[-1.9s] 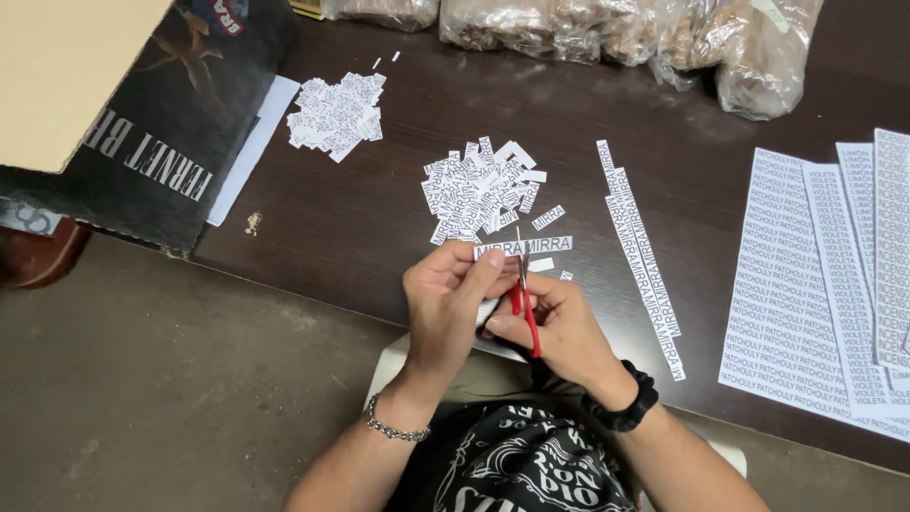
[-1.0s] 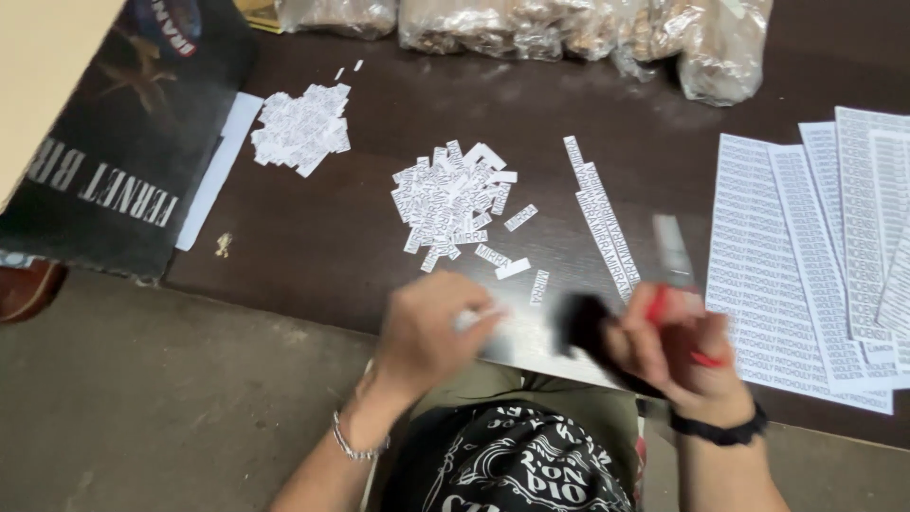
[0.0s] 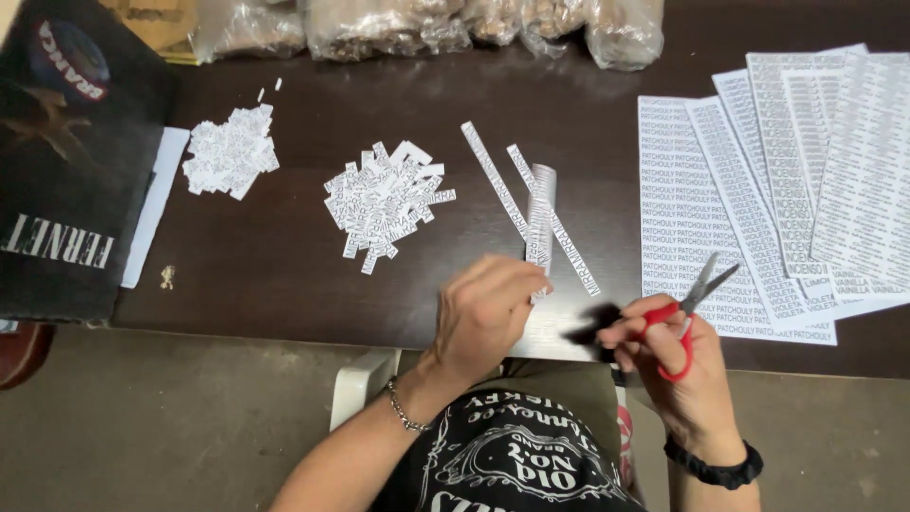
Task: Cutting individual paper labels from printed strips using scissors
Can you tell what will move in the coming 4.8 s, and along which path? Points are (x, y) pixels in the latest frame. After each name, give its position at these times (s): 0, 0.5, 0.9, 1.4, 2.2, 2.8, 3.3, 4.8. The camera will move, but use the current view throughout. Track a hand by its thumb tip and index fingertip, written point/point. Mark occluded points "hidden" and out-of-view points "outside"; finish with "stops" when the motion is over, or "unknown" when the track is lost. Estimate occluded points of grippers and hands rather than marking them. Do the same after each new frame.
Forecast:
red-handled scissors: (684, 311) (634, 296) (598, 286) (545, 294) (552, 241) (465, 297) (452, 296) (437, 286)
MIRRA paper strip: (540, 235) (547, 297) (517, 268) (472, 298) (410, 279) (345, 276) (342, 277) (331, 263)
left hand: (517, 283)/(548, 290) (561, 364)/(559, 348) (507, 353)/(490, 353) (464, 294)/(467, 287) (428, 272)/(435, 308) (426, 259)/(434, 266) (411, 260)/(424, 271) (382, 252)/(394, 264)
right hand: (648, 322)/(624, 317) (578, 312)/(573, 299) (525, 307)/(545, 286) (495, 323)/(506, 301) (496, 285)/(506, 243) (435, 343)/(436, 317) (416, 340)/(420, 325) (407, 327)/(412, 315)

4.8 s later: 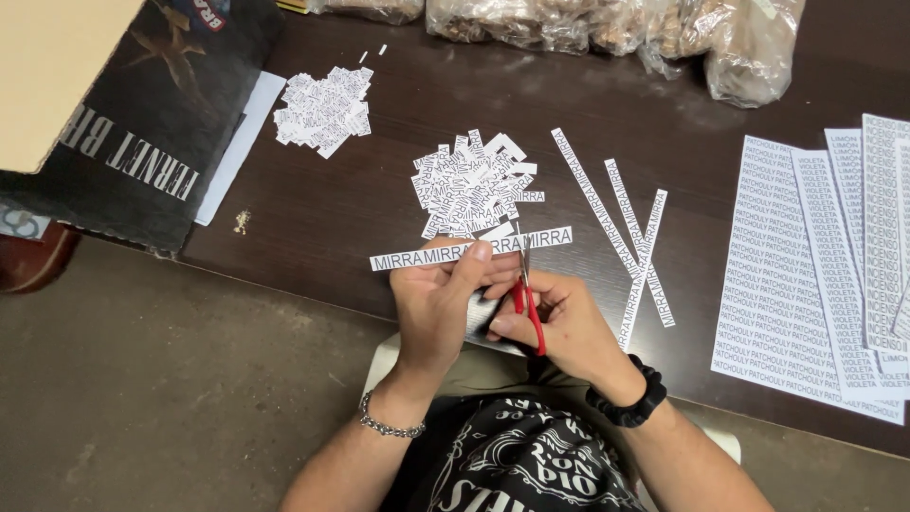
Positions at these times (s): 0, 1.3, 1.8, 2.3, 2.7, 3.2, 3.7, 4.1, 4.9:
red-handled scissors: (525, 287) (567, 266) (525, 292) (523, 291) (584, 245) (522, 306) (521, 294) (524, 270) (839, 301)
MIRRA paper strip: (471, 250) (461, 235) (496, 251) (483, 253) (488, 263) (499, 237) (515, 252) (492, 240) hidden
left hand: (489, 244)/(495, 258) (461, 246)/(469, 256) (504, 251)/(509, 265) (499, 249)/(504, 262) (509, 263)/(516, 254) (482, 246)/(488, 249) (508, 256)/(513, 265) (498, 241)/(501, 257) (583, 322)/(544, 235)
right hand: (488, 322)/(491, 310) (526, 293)/(520, 268) (485, 332)/(486, 310) (482, 322)/(484, 314) (522, 266)/(537, 236) (490, 354)/(485, 312) (479, 328)/(488, 326) (509, 274)/(497, 301) outside/(784, 330)

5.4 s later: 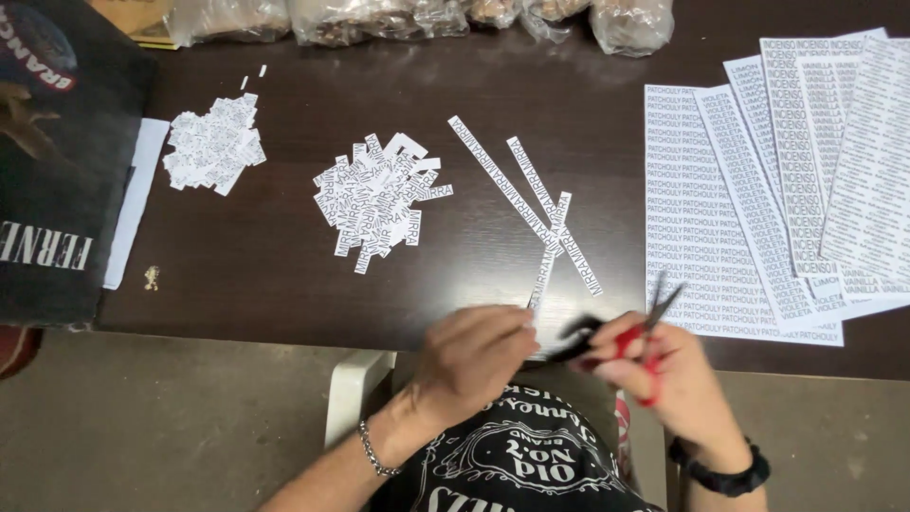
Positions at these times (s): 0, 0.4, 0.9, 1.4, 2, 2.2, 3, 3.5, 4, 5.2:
red-handled scissors: (643, 338) (622, 279) (624, 222) (539, 230) (443, 297) (431, 288) (446, 262) (506, 208) (431, 285) (498, 211)
MIRRA paper strip: (546, 270) (543, 317) (474, 311) (398, 320) (323, 274) (328, 277) (309, 276) (322, 255) (359, 258) (347, 255)
left hand: (535, 337)/(530, 341) (506, 391)/(501, 389) (404, 395)/(400, 409) (473, 324)/(441, 264) (358, 251)/(381, 243) (369, 258)/(387, 270) (381, 242)/(392, 249) (352, 249)/(364, 265) (380, 252)/(395, 258) (362, 252)/(371, 267)
right hand: (598, 367)/(593, 347) (552, 296)/(569, 296) (551, 241)/(573, 225) (480, 243)/(493, 238) (418, 345)/(413, 316) (404, 333)/(407, 314) (406, 298)/(411, 282) (454, 244)/(460, 215) (403, 335)/(399, 309) (447, 247)/(453, 220)

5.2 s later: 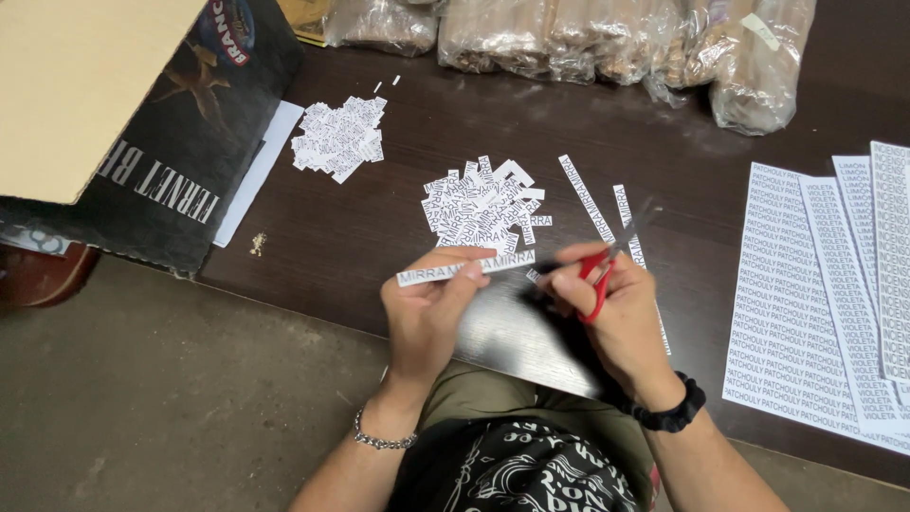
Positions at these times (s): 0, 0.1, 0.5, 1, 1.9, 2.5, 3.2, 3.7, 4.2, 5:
red-handled scissors: (609, 257) (561, 291) (525, 316) (527, 312) (521, 328) (521, 320) (525, 293) (749, 284) (817, 361) (704, 318)
MIRRA paper strip: (466, 267) (465, 260) (498, 274) (477, 280) (510, 265) (516, 277) (489, 255) hidden hidden hidden
MIRRA paper strip: (599, 222) (599, 222) (599, 222) (599, 222) (599, 222) (599, 222) (599, 222) (599, 222) (629, 244) (639, 371)
left hand: (484, 268)/(486, 284) (477, 259)/(486, 280) (519, 270)/(524, 288) (512, 264)/(518, 287) (504, 268)/(507, 279) (520, 280)/(521, 288) (507, 257)/(506, 271) (589, 413)/(587, 349) (635, 427)/(635, 318) (562, 452)/(565, 451)
right hand: (552, 280)/(558, 256) (524, 327)/(519, 293) (488, 352)/(494, 344) (494, 344)/(495, 338) (488, 371)/(482, 331) (482, 356)/(492, 352) (536, 283)/(497, 319) (788, 290)/(699, 285) (830, 380)/(743, 361) (628, 318)/(646, 315)

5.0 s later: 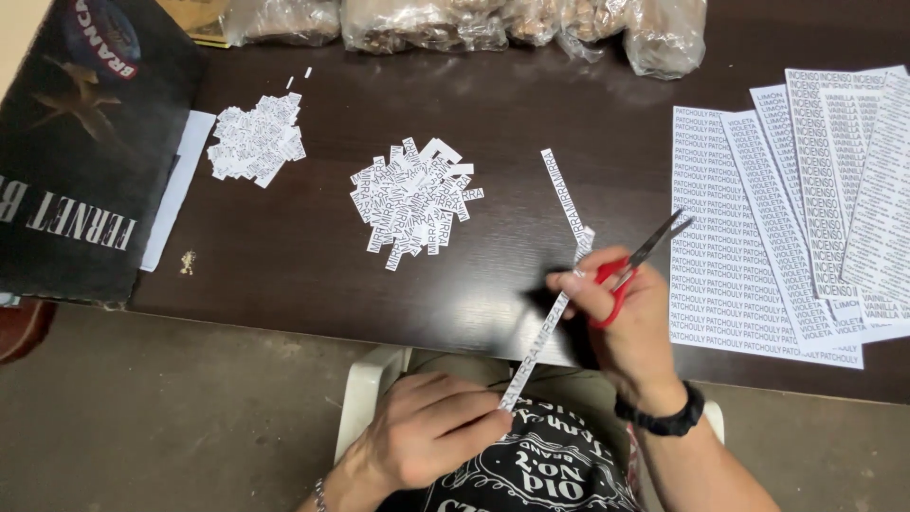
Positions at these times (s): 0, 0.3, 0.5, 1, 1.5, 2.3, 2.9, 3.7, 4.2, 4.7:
red-handled scissors: (630, 267) (647, 247) (582, 258) (479, 303) (470, 295) (526, 236) (471, 302) (474, 291) (561, 227) (478, 289)
MIRRA paper strip: (545, 330) (486, 315) (445, 316) (395, 276) (388, 276) (380, 278) (394, 254) (386, 270) (420, 252) (442, 255)
left hand: (498, 421)/(502, 419) (453, 389)/(402, 316) (519, 366)/(492, 295) (449, 258)/(458, 259) (444, 257)/(455, 262) (464, 263)/(470, 274) (425, 245)/(438, 264) (439, 255)/(455, 265) (424, 252)/(436, 262) (443, 251)/(458, 270)
right hand: (559, 279)/(576, 273) (570, 257)/(591, 214) (518, 265)/(533, 238) (453, 350)/(450, 320) (433, 337)/(449, 333) (464, 264)/(479, 231) (440, 352)/(435, 307) (436, 325)/(441, 317) (504, 244)/(518, 217) (442, 332)/(438, 309)

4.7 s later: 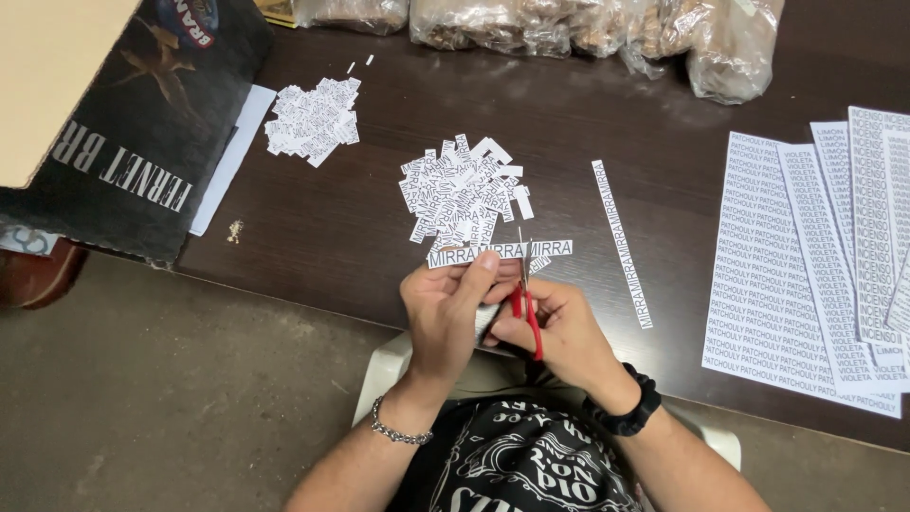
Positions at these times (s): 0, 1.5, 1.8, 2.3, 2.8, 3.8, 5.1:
red-handled scissors: (525, 292) (513, 297) (515, 295) (543, 272) (762, 301) (698, 307) (538, 299)
MIRRA paper strip: (499, 253) (511, 258) (511, 261) (501, 233) hidden hidden hidden
MIRRA paper strip: (621, 243) (621, 243) (621, 243) (621, 243) (621, 243) (619, 335) (469, 274)
left hand: (498, 249)/(509, 270) (499, 260)/(501, 273) (497, 260)/(501, 273) (513, 236)/(508, 258) (600, 325)/(568, 236) (574, 417)/(579, 412) (520, 264)/(524, 268)
right hand: (485, 329)/(482, 306) (475, 334)/(481, 319) (472, 329)/(482, 324) (578, 256)/(511, 302) (817, 329)/(711, 322) (625, 307)/(642, 301) (502, 339)/(503, 322)

